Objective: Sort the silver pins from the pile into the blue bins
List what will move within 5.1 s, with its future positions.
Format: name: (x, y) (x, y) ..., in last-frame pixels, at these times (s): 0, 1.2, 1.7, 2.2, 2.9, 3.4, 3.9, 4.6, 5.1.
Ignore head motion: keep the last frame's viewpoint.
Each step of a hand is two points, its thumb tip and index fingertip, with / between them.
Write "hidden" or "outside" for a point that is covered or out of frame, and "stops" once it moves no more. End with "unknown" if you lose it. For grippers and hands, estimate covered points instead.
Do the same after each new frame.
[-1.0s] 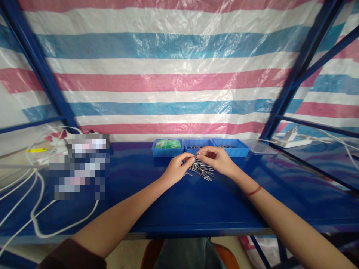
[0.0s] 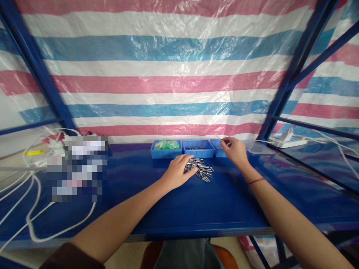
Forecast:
left hand: (196, 169)/(196, 157) (197, 167)/(198, 164) (195, 164)/(196, 166) (191, 162)/(192, 162) (192, 166)/(193, 160) (193, 169)/(194, 165) (196, 168)/(196, 168) (192, 164)/(191, 163) (195, 176)/(197, 174)
right hand: (221, 142)/(220, 143) (194, 158)/(195, 161) (193, 160)/(192, 161) (194, 159)/(195, 161) (206, 165)/(204, 166) (196, 165)/(194, 166) (194, 165)/(194, 166) (196, 164)/(196, 165) (227, 142)/(228, 138)

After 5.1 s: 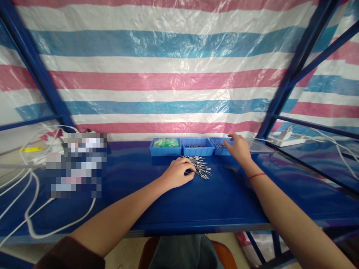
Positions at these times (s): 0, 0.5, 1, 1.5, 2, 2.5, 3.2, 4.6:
silver pin: hidden hidden (196, 170) (190, 160) (190, 160) (193, 160) hidden hidden
left hand: (194, 173)/(196, 172) (193, 173)/(195, 170) (193, 173)/(195, 170) (198, 169)/(197, 168) (195, 170)/(195, 171) (193, 163)/(193, 164) (192, 170)/(195, 167) (193, 166)/(192, 166)
right hand: (226, 140)/(227, 136) (200, 177)/(200, 176) (203, 172)/(203, 174) (192, 163)/(193, 166) (191, 165)/(192, 165) (196, 163)/(198, 163) (230, 139)/(231, 138) (191, 164)/(192, 165)

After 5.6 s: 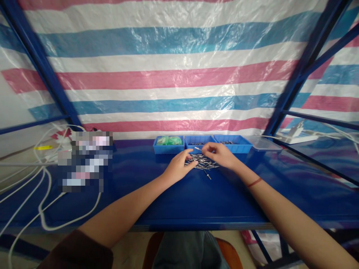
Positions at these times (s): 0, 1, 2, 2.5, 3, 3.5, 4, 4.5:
left hand: (196, 162)/(195, 151) (201, 172)/(203, 173) (194, 157)/(195, 158) (196, 158)/(196, 159) (193, 157)/(195, 156) (199, 171)/(200, 165) (195, 167)/(197, 163) (196, 167)/(198, 163)
right hand: (204, 152)/(204, 154) (202, 168)/(199, 170) (200, 157)/(201, 158) (197, 161)/(196, 163) (198, 155)/(199, 157) (229, 138)/(231, 137) (213, 170)/(213, 168) (207, 160)/(206, 161)

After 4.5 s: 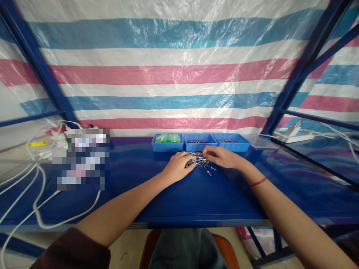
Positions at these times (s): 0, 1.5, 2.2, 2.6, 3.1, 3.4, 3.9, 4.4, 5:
silver pin: (204, 155) (195, 158) (197, 155) (198, 154) hidden hidden hidden hidden hidden
left hand: (195, 164)/(196, 161) (194, 161)/(196, 157) (195, 156)/(196, 157) (194, 159)/(195, 159) (195, 167)/(196, 160) (194, 165)/(195, 163) (192, 164)/(194, 163) (195, 162)/(195, 161) (195, 160)/(195, 160)
right hand: (205, 158)/(205, 159) (199, 163)/(197, 163) (200, 160)/(198, 161) (201, 156)/(200, 158) (231, 137)/(233, 134) (212, 154)/(212, 154) (207, 161)/(204, 162) (202, 157)/(202, 158) (198, 157)/(198, 158)

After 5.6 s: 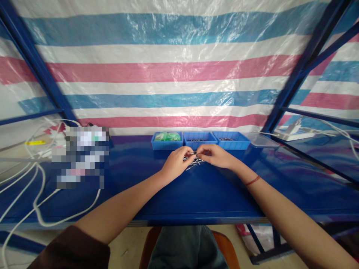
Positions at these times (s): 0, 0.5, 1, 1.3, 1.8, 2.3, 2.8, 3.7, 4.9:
silver pin: (196, 153) (222, 138) hidden hidden hidden hidden hidden hidden hidden
left hand: (194, 157)/(193, 153) (195, 165)/(196, 164) (194, 162)/(196, 163) (194, 164)/(195, 164) (195, 158)/(192, 160) (195, 156)/(193, 158) (193, 153)/(191, 153) (193, 164)/(195, 164) (195, 161)/(194, 160)
right hand: (199, 156)/(198, 158) (224, 137)/(225, 134) (201, 159)/(199, 159) (202, 157)/(200, 160) (194, 155)/(193, 156) (194, 153)/(193, 154) (197, 151)/(195, 152) (202, 159)/(201, 157) (196, 155)/(196, 157)

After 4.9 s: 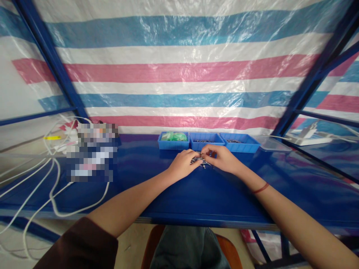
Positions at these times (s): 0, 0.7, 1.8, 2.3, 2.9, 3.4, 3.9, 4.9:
left hand: (202, 162)/(200, 161) (201, 157)/(201, 158) (199, 153)/(199, 153) (202, 165)/(202, 165) (197, 155)/(199, 155) (199, 154)/(201, 154) (200, 154)/(200, 154) (201, 165)/(198, 166)
right hand: (203, 156)/(203, 158) (200, 152)/(201, 154) (203, 152)/(202, 153) (230, 136)/(233, 133) (201, 158)/(200, 159) (201, 152)/(200, 151) (202, 151)/(201, 152) (211, 150)/(209, 152)

